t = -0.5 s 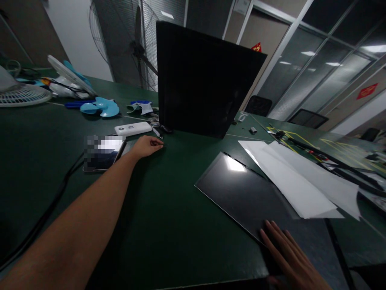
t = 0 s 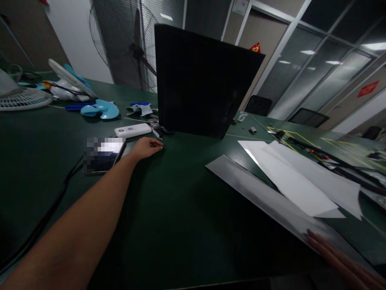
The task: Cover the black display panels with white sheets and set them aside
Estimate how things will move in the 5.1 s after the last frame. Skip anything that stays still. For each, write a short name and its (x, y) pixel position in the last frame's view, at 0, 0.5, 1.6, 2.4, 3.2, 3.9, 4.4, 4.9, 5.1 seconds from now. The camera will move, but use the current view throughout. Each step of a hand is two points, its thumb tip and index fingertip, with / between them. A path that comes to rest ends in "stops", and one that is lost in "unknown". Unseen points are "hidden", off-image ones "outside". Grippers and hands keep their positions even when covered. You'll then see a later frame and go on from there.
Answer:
black display panel: (232, 218) (188, 229) (199, 174) (205, 177) stops
translucent white sheet: (291, 179) (291, 179) (291, 179) (291, 179) (258, 167) (212, 173) (204, 174) stops
glossy white sheet: (285, 180) (285, 180) (285, 180) (285, 180) (285, 180) (285, 180) (285, 180) (295, 179) (295, 180)
left hand: (163, 148)/(162, 146) (162, 143)/(160, 143) (157, 148)/(154, 147) (162, 154)/(155, 147) (160, 153)/(157, 147) (164, 159)/(159, 148) (160, 157)/(160, 152) stops

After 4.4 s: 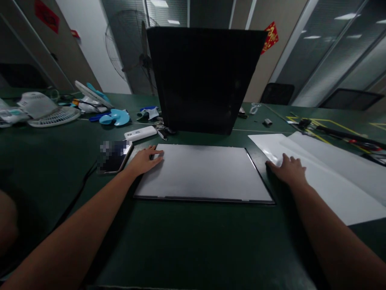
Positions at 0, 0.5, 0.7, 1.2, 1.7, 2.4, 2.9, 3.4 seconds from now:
glossy white sheet: (317, 176) (322, 178) (322, 179) (319, 180) (318, 178) (311, 177) (274, 165) (200, 181)

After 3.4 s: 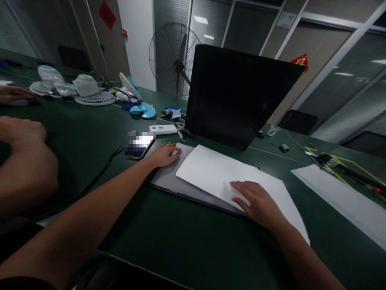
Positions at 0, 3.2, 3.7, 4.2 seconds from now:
glossy white sheet: (241, 182) (216, 179) stops
translucent white sheet: (344, 197) (344, 197) (344, 197) (335, 199)
left hand: (179, 156)/(181, 150) (172, 151)/(176, 148) stops
right hand: (237, 198)/(230, 185) (302, 192)/(317, 198) (302, 190)/(314, 191) (303, 191)/(311, 193)

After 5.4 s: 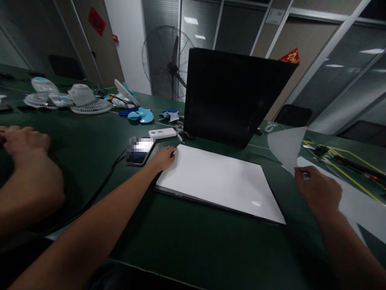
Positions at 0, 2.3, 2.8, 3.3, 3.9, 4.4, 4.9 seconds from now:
translucent white sheet: (308, 169) (218, 178) stops
translucent white sheet: (353, 197) (353, 197) (344, 197) (336, 196) (316, 187) (251, 176) (246, 177)
right hand: (296, 170)/(300, 172) (294, 179)/(298, 179) unknown

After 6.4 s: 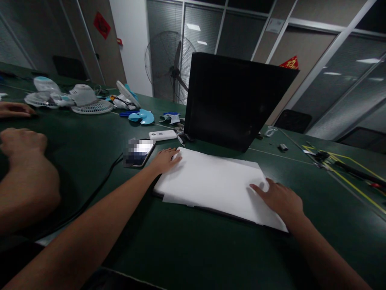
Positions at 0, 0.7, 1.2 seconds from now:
right hand: (253, 184)/(266, 181) (271, 181)/(274, 180) (265, 187)/(269, 181)

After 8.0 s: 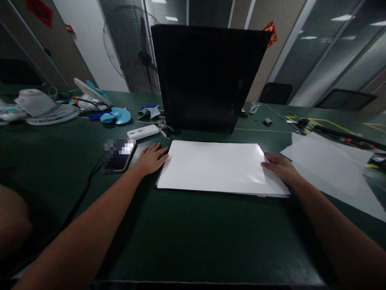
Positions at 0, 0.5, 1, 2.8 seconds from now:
right hand: (261, 163)/(262, 154) (255, 164)/(256, 152) (285, 161)/(298, 162) unknown

